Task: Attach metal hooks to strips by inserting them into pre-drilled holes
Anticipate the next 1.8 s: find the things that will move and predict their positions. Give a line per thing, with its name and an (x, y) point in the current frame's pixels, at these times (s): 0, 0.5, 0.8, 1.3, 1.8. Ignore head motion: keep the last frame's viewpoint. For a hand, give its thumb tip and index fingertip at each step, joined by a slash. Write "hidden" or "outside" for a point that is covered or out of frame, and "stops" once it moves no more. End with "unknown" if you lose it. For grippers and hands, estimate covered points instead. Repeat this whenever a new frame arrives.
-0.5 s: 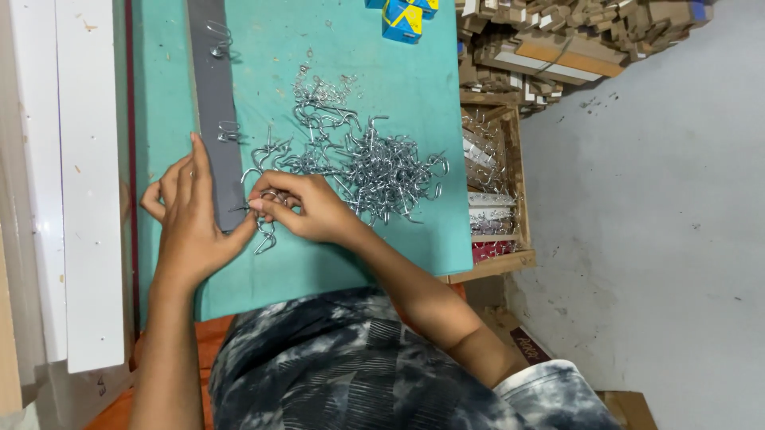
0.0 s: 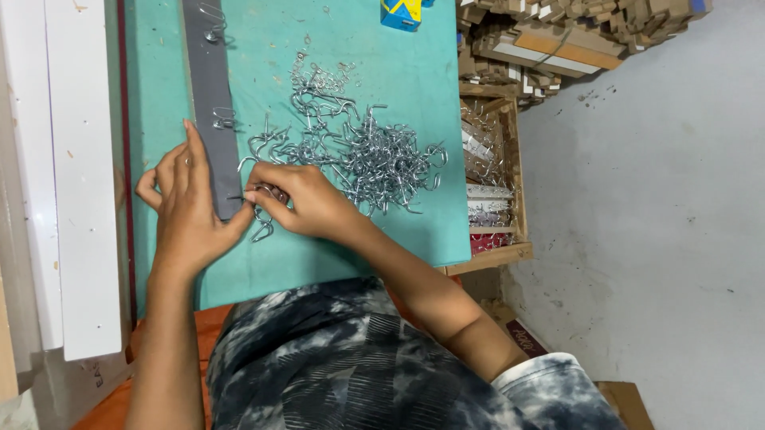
metal hook: (258, 195) (245, 212) (232, 210) (229, 214) (231, 220)
left hand: (249, 206)/(189, 126) (246, 221)/(191, 135) (238, 212)/(186, 131) (240, 227)/(185, 139) (235, 228)/(178, 143)
right hand: (251, 195)/(249, 190) (248, 213)/(246, 207) (234, 209)/(254, 214) (228, 213)/(238, 218) (232, 219)/(232, 220)

